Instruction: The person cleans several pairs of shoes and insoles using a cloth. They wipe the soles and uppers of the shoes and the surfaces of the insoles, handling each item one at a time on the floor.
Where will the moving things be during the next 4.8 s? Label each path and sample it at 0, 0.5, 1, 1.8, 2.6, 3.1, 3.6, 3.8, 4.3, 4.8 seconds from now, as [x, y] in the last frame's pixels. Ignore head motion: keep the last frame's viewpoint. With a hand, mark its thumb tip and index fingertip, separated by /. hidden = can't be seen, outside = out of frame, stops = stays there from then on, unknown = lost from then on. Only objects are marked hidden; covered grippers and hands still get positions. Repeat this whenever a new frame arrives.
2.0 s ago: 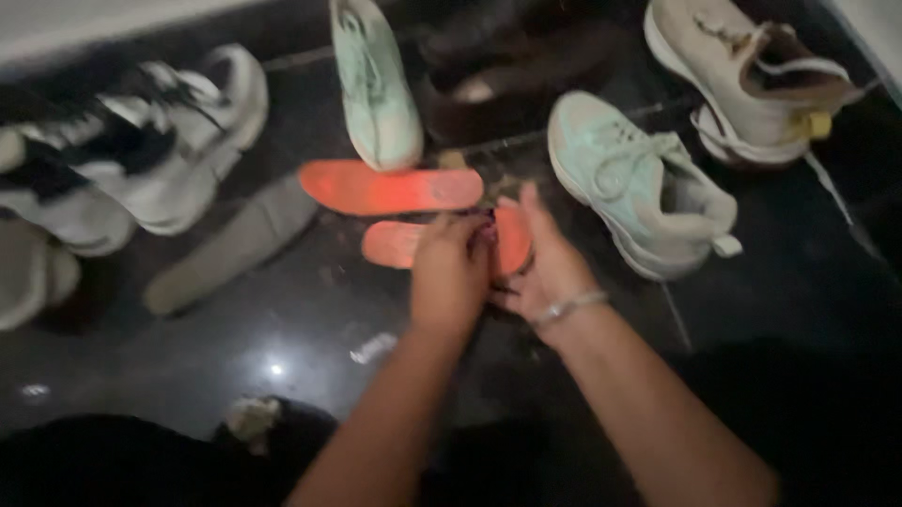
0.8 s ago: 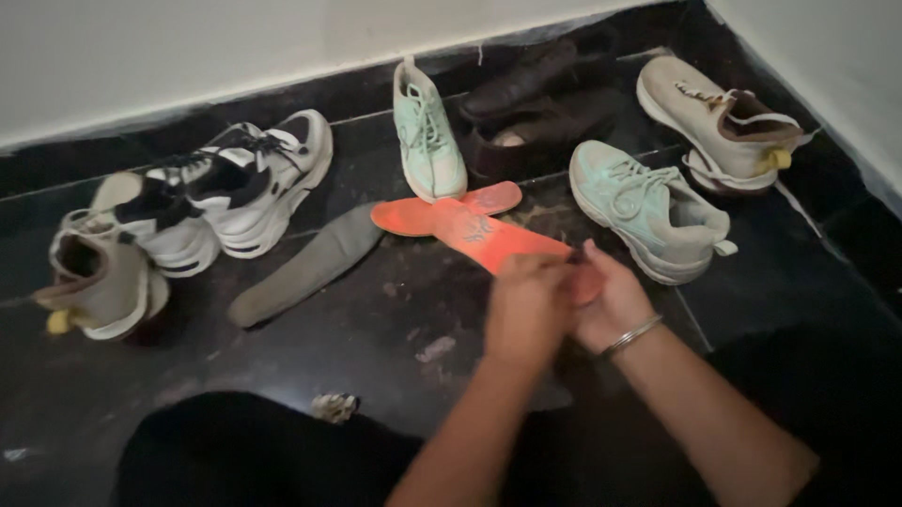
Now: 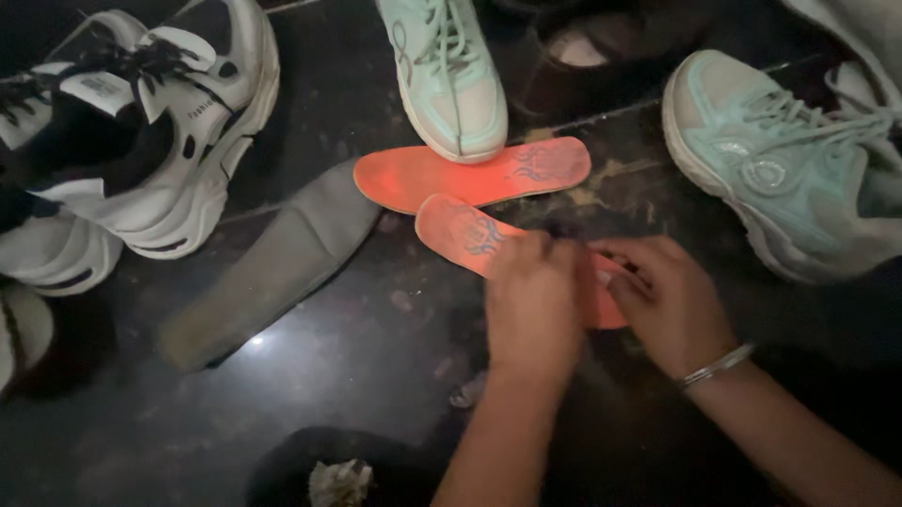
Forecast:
orange insole: [519, 263] [520, 266] [505, 267] [505, 261] [489, 312] [277, 364] stops
pink and purple patterned cloth: [581, 262] [590, 241] [493, 221] [552, 246] [340, 199] [177, 229] [221, 211] [272, 211] [472, 268] [561, 293]
mint green sneaker: [782, 166] [782, 166] [782, 166] [782, 166] [782, 166] [782, 166] [782, 166] [782, 166] [778, 182] [588, 313]
left hand: [571, 276]/[571, 262] [601, 276]/[599, 242] [492, 227]/[488, 217] [543, 270]/[543, 250] [345, 204]/[344, 189] [166, 230]/[160, 205] [209, 205]/[208, 185] [259, 201]/[270, 187] [463, 257]/[473, 242] [546, 324]/[559, 287]
right hand: [611, 280]/[601, 243] [614, 268]/[606, 236] [585, 322]/[589, 244] [593, 311]/[600, 244] [572, 335]/[569, 268] [337, 303]/[320, 227] [316, 167]/[288, 87] [517, 103]/outside [775, 197]/[834, 147] [650, 261]/[673, 198]

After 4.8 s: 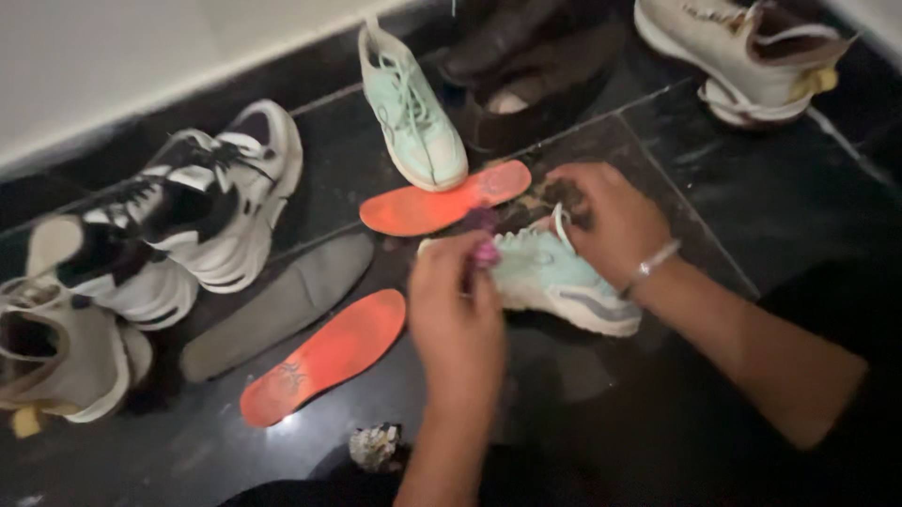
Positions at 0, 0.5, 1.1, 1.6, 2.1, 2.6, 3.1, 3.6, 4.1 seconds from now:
pink and purple patterned cloth: [483, 244] [489, 223] [395, 221] [498, 245] [519, 218] [412, 220] [425, 209] [457, 263] [460, 217]
mint green sneaker: [543, 279] [529, 269] [504, 255] [522, 261] [495, 262] [508, 267] [515, 264] stops
left hand: [479, 266]/[480, 239] [491, 246]/[479, 214] [411, 228]/[405, 213] [496, 254]/[494, 242] [548, 245]/[519, 223] [389, 228]/[383, 206] [479, 244]/[448, 210] [427, 233]/[418, 215] [500, 230]/[479, 226]
right hand: [559, 222]/[562, 177] [549, 230]/[568, 237] [549, 213]/[559, 222] [546, 221]/[553, 227] [538, 228]/[539, 224] [540, 227]/[542, 231] [543, 225]/[546, 226] stops

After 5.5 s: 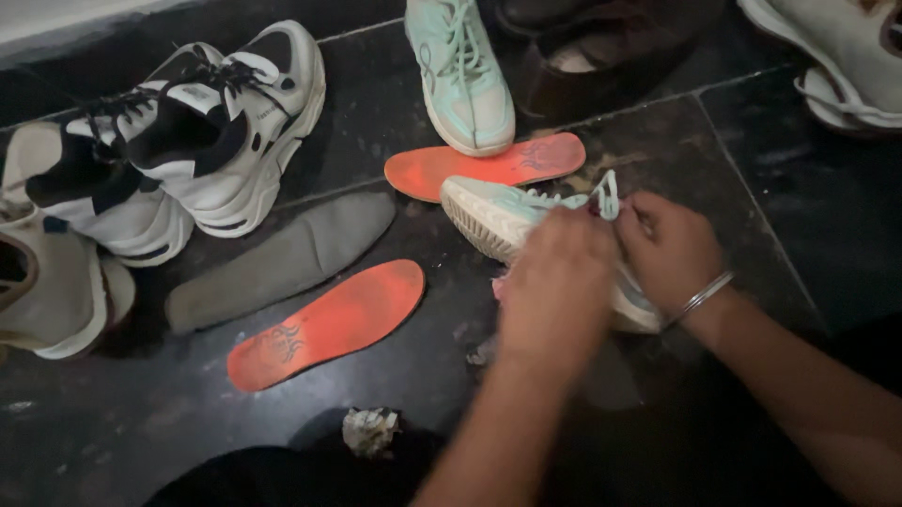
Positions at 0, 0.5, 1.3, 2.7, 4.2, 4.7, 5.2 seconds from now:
pink and purple patterned cloth: [543, 253] [444, 171] [509, 151] [498, 195] [536, 169] [544, 174] [524, 149]
mint green sneaker: [552, 242] [558, 241] [575, 234] [558, 224] [571, 238] [567, 238] [571, 231]
left hand: [599, 265]/[598, 239] [447, 189]/[445, 168] [577, 175]/[577, 141] [616, 206]/[613, 200] [507, 168]/[493, 140] [508, 195]/[497, 158] [524, 181]/[519, 153]
right hand: [621, 210]/[621, 214] [621, 206]/[621, 207] [619, 205]/[618, 210] [612, 207]/[617, 212] [609, 195]/[613, 198] [614, 204]/[617, 207] [622, 196]/[622, 198]

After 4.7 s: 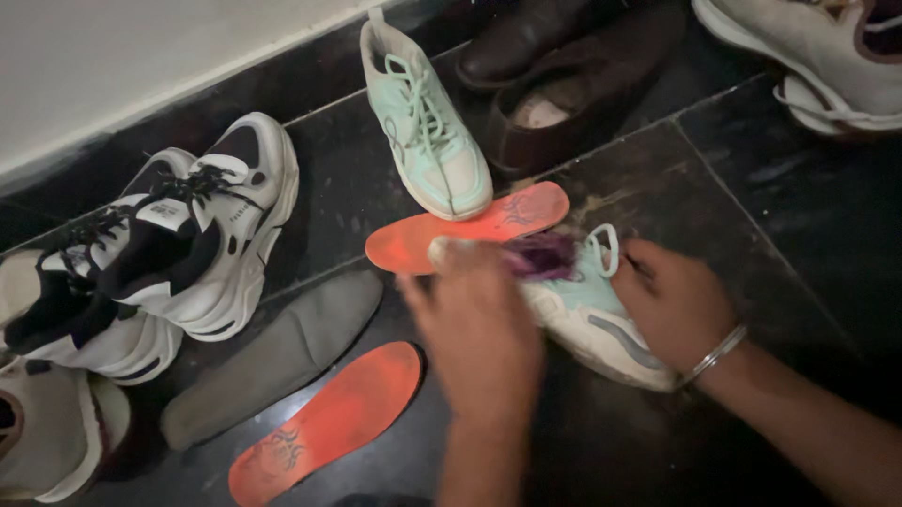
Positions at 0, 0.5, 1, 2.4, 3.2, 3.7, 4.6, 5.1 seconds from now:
pink and purple patterned cloth: [533, 258] [506, 242] [539, 269] [475, 301] [401, 274] [467, 275] [452, 290] [405, 305]
mint green sneaker: [571, 303] [573, 295] [591, 299] [462, 305] [494, 310] [499, 303] [491, 318] [492, 319]
left hand: [500, 283]/[482, 248] [512, 275]/[503, 246] [591, 299]/[562, 264] [553, 343]/[526, 300] [443, 297]/[410, 266] [489, 310]/[461, 262] [479, 313]/[436, 285] [392, 323]/[377, 309]
right hand: [613, 264]/[617, 263] [619, 256]/[620, 253] [628, 266]/[634, 248] [553, 350]/[529, 285] [556, 393]/[531, 291] [559, 381]/[542, 282] [571, 373]/[527, 280] [577, 383]/[528, 280]

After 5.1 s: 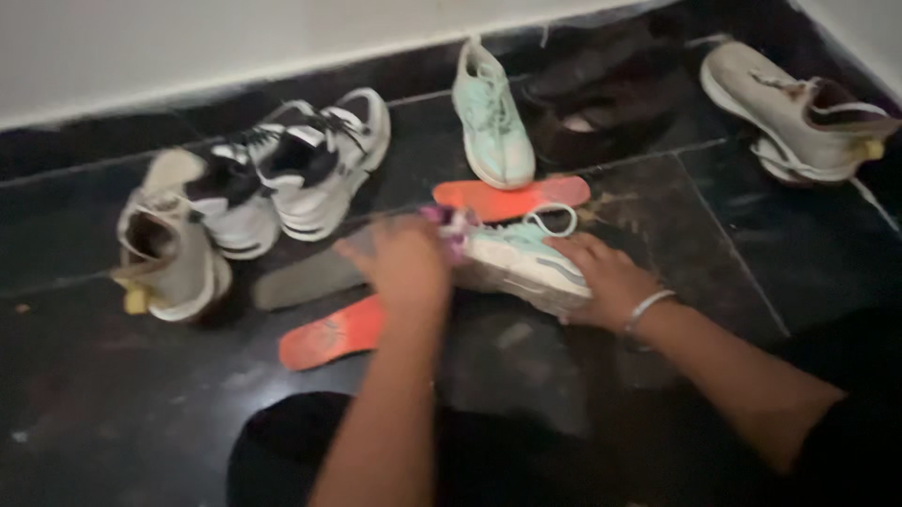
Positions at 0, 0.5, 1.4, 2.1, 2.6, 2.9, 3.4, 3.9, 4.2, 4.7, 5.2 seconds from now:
pink and purple patterned cloth: [448, 230] [508, 227] [503, 259] [527, 231] [533, 249] [533, 214] [504, 251] [530, 167] [541, 166] [543, 237] [652, 251]
mint green sneaker: [510, 262] [493, 260] [551, 250] [547, 260] [539, 240] [527, 247] [532, 240] [531, 254] [537, 256] [560, 262] [601, 272]
left hand: [437, 239]/[426, 229] [528, 244]/[500, 225] [482, 238]/[479, 262] [483, 217]/[482, 249] [487, 218]/[493, 251] [482, 226]/[490, 259] [476, 232]/[486, 266] [474, 237]/[487, 270] [480, 237]/[490, 273] [504, 235]/[502, 263] [582, 326]/[565, 261]
right hand: [567, 324]/[545, 235] [555, 318]/[542, 239] [514, 279]/[504, 243] [555, 253]/[536, 236] [531, 268]/[527, 241] [541, 192]/[534, 184] [523, 262]/[512, 254] [536, 159]/[525, 157] [543, 187]/[540, 167] [552, 238]/[545, 222] [654, 233]/[654, 212]

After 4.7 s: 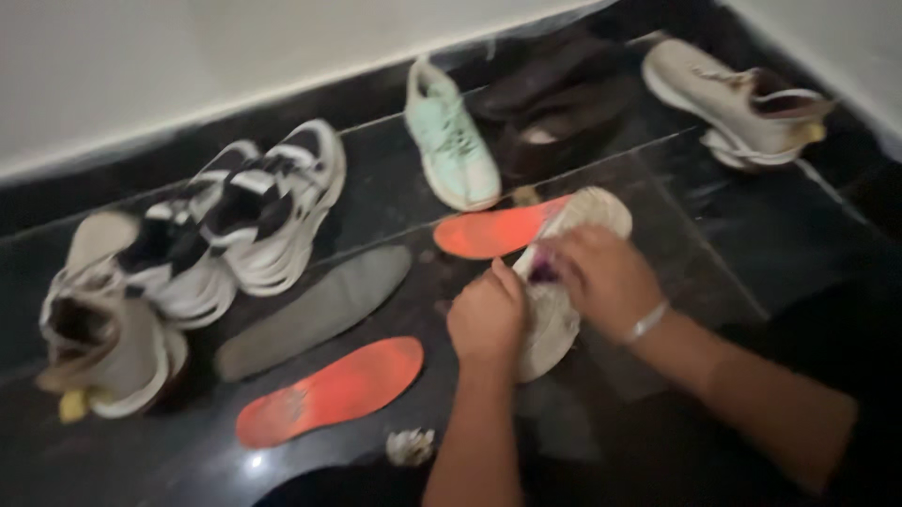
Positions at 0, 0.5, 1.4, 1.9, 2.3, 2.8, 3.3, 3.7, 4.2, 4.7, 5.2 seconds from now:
pink and purple patterned cloth: [547, 265] [657, 261] [547, 267] [555, 229] [518, 213] [541, 216] [525, 214] [529, 217] [477, 222] [528, 212] [488, 227]
mint green sneaker: [564, 284] [611, 292] [562, 290] [545, 285] [550, 265] [537, 265] [547, 269] [543, 268] [540, 260] [545, 259] [550, 255]
left hand: [501, 265]/[502, 292] [602, 353]/[572, 285] [521, 265]/[516, 260] [586, 280]/[576, 261] [495, 249]/[488, 228] [584, 264]/[582, 231] [559, 252]/[526, 234] [545, 266]/[537, 239] [445, 255]/[443, 250] [567, 260]/[570, 229] [460, 246]/[462, 239]
right hand: [556, 264]/[546, 248] [656, 242]/[653, 221] [594, 282]/[596, 241] [596, 281]/[609, 249] [596, 260]/[603, 235] [597, 263]/[602, 235] [597, 261]/[606, 234] [595, 262]/[601, 237] [597, 255]/[606, 233] stops

